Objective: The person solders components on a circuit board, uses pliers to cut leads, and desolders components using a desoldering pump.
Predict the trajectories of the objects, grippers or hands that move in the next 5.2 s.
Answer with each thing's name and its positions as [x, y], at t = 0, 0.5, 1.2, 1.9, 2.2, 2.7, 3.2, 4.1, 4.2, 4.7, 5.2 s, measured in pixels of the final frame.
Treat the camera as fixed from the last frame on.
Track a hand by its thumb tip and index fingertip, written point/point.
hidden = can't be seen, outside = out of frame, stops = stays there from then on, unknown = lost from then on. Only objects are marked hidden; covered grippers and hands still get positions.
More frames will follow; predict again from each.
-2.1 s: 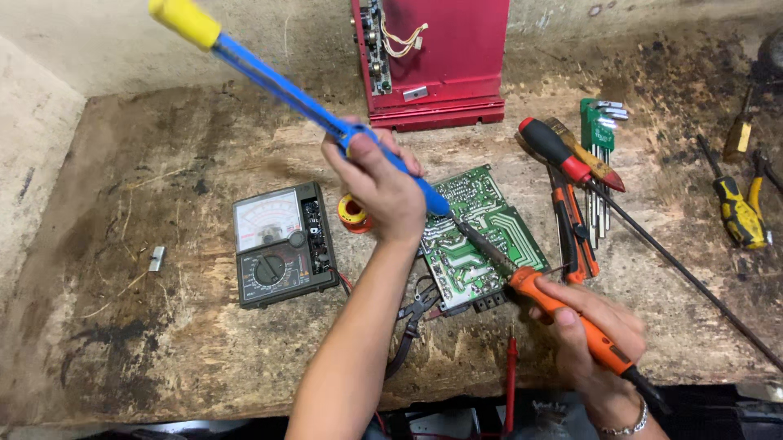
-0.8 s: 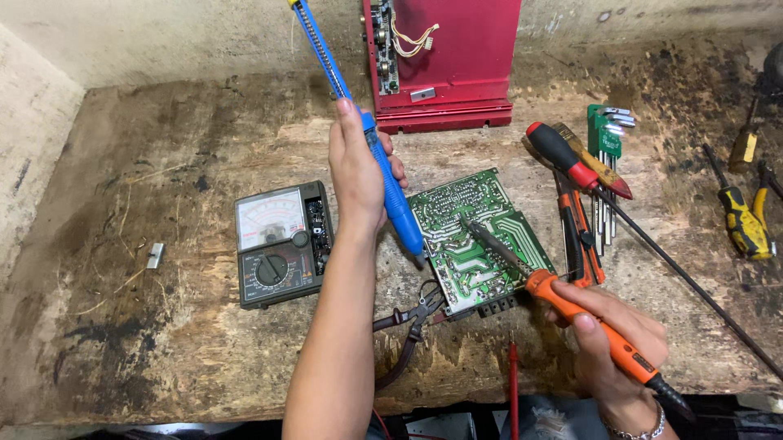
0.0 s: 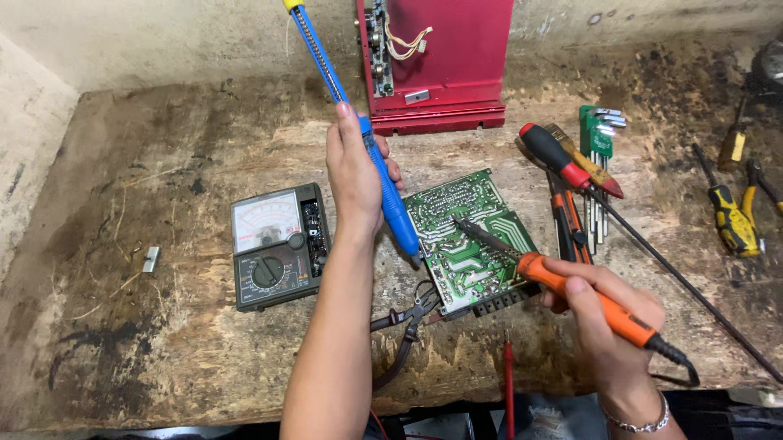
blue desoldering pump: [362, 127] [360, 126] [321, 139] stops
orange soldering iron: [554, 277] [555, 287] outside outside outside hidden hidden hidden hidden hidden hidden
circuit board with red end plate: [473, 243] [473, 243] [473, 243] [473, 243] [473, 243] [497, 228] [476, 174] [504, 177] [492, 183] stops
dark-handled needle-nose pliers: [416, 313] [416, 313] [416, 313] [424, 323] [416, 325] [440, 326] stops
left hand: [339, 111]/[367, 126] [334, 110]/[364, 123] [347, 155]/[284, 118] [474, 324]/[445, 302] [468, 323]/[446, 310] [536, 301]/[530, 261] [411, 167]/[398, 136] [449, 241]/[445, 238] [451, 242]/[449, 239] [438, 193]/[444, 189] [448, 202]/[448, 187]
right hand: [572, 278]/[553, 267] [581, 294]/[560, 276] outside [763, 155]/[746, 146] [592, 312]/[593, 264] [533, 289]/[559, 245] [537, 189]/[541, 151] [558, 173]/[556, 163] [552, 170]/[545, 162] [545, 183]/[541, 172] [546, 182]/[555, 158]

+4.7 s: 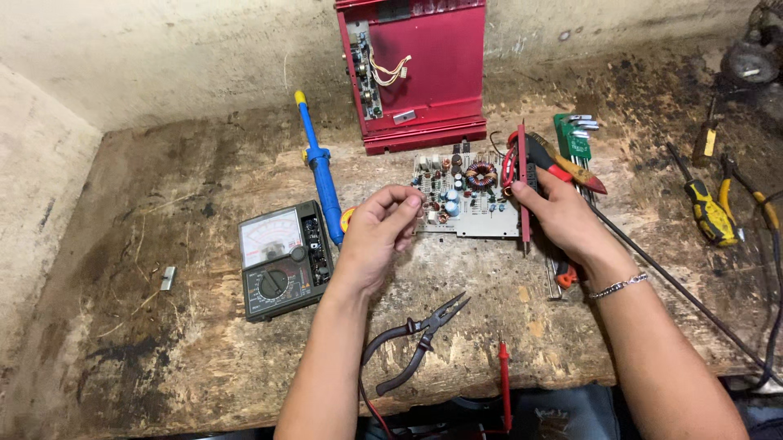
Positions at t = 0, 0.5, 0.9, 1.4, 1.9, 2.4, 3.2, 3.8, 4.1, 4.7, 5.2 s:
circuit board with red end plate: [473, 194] [468, 190] [461, 200] [454, 192] stops
tiny electronic component: [418, 200] [427, 205] [441, 217] [440, 219] [458, 217] [461, 220] [460, 222] hidden hidden hidden hidden
orange and black utility knife: [563, 264] [563, 264] [563, 264] [563, 264] [563, 264] [563, 264] [563, 264] [563, 264] [563, 264] [560, 236] [469, 141]
left hand: [414, 200]/[420, 196] [422, 206]/[421, 193] [438, 221]/[431, 199] [440, 222]/[429, 204] [458, 221]/[458, 211] [457, 220]/[457, 213] [456, 222]/[456, 212] [441, 224]/[443, 225] [403, 200]/[409, 203] [405, 196]/[412, 195] [409, 196]/[415, 196]
right hand: [518, 186]/[516, 176] [516, 184]/[525, 163] [499, 193]/[517, 161] [450, 214]/[445, 210] [469, 215]/[461, 215] [473, 220]/[464, 222] [473, 224]/[465, 225] [500, 188]/[494, 183] [543, 188]/[559, 159] [588, 241]/[595, 237] [502, 160]/[496, 131]

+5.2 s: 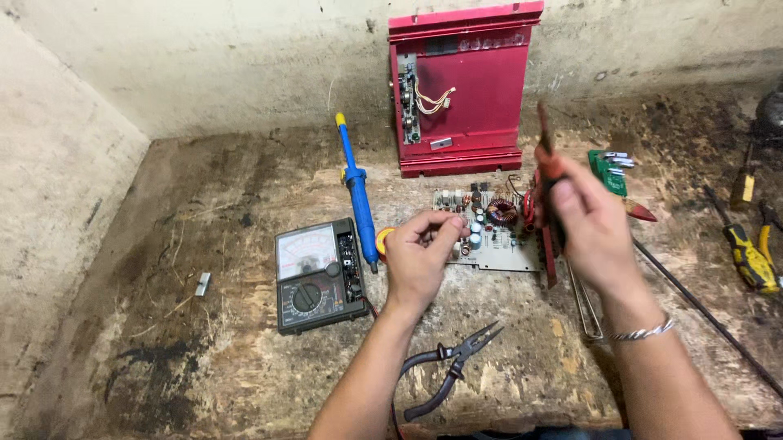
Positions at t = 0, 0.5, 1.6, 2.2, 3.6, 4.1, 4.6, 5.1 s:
orange and black utility knife: [554, 177] [531, 229] [531, 237] [538, 238] [525, 235] [535, 226] [528, 216] [529, 235]
left hand: [459, 222]/[464, 221] [473, 225]/[478, 227] [479, 237]/[478, 245] [478, 235]/[482, 240] [485, 238]/[481, 234] [483, 240]/[481, 237] [485, 241]/[483, 237] [488, 241]/[488, 242]
right hand: [554, 193]/[547, 164] [504, 250]/[496, 223] [507, 255]/[494, 232] [504, 256]/[494, 230] [513, 252]/[503, 231] [522, 243]/[509, 223] [521, 242]/[511, 218] [507, 252]/[495, 229]

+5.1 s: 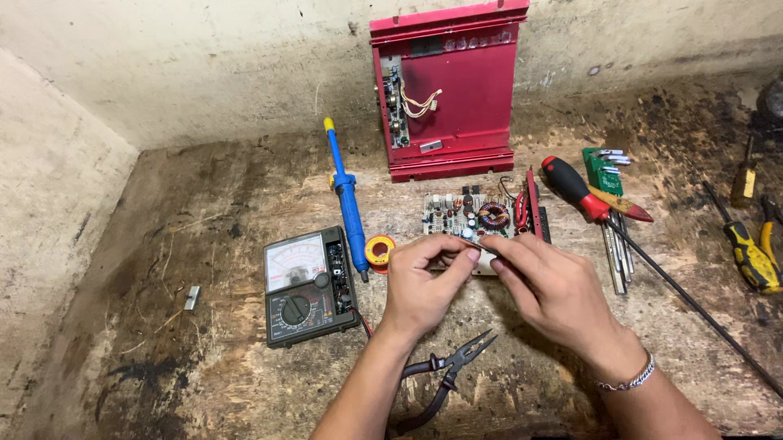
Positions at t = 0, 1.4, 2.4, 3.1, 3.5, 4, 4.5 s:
tiny electronic component: [477, 249] [492, 260] [494, 260] [492, 260] [493, 259] [479, 249] [483, 254]
orange and black utility knife: [503, 259] [525, 261] [526, 261] [526, 260] [533, 263] [510, 264] [538, 233]
left hand: [474, 252]/[474, 254] [484, 257]/[489, 261] [485, 258]/[490, 259] [483, 256]/[488, 259] [484, 257]/[489, 258] [476, 252]/[480, 249] [476, 254]/[482, 258]
right hand: [494, 263]/[481, 241] [496, 265]/[496, 250] [495, 264]/[497, 253] [499, 266]/[499, 247] [500, 266]/[503, 238] [501, 267]/[494, 244] [524, 240]/[519, 227]

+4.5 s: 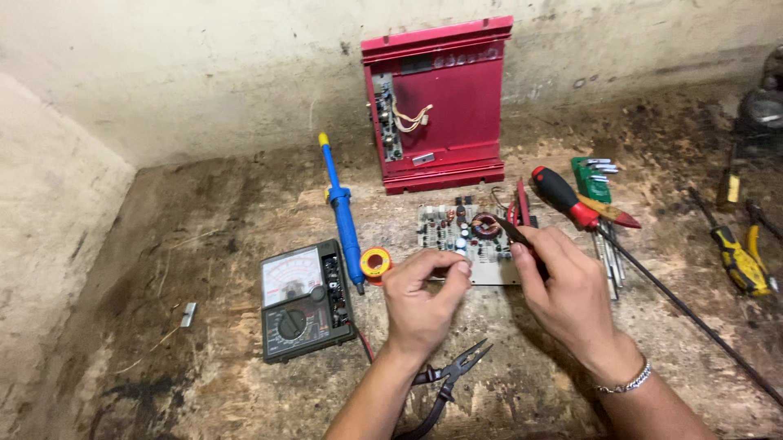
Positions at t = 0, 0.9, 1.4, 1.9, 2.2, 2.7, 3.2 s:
tiny electronic component: [470, 263] [462, 257] stops
orange and black utility knife: [522, 241] [487, 268] [487, 263] [490, 256] stops
left hand: [464, 264]/[469, 267] [459, 262]/[458, 259] [453, 261]/[451, 256] [456, 260]/[459, 259] [455, 258]/[462, 259] [453, 256]/[463, 264] [455, 258]/[464, 267]
right hand: [510, 248]/[504, 236] [481, 269]/[476, 249] [480, 268]/[470, 251] [481, 266]/[471, 248] [483, 267]/[472, 248] stops

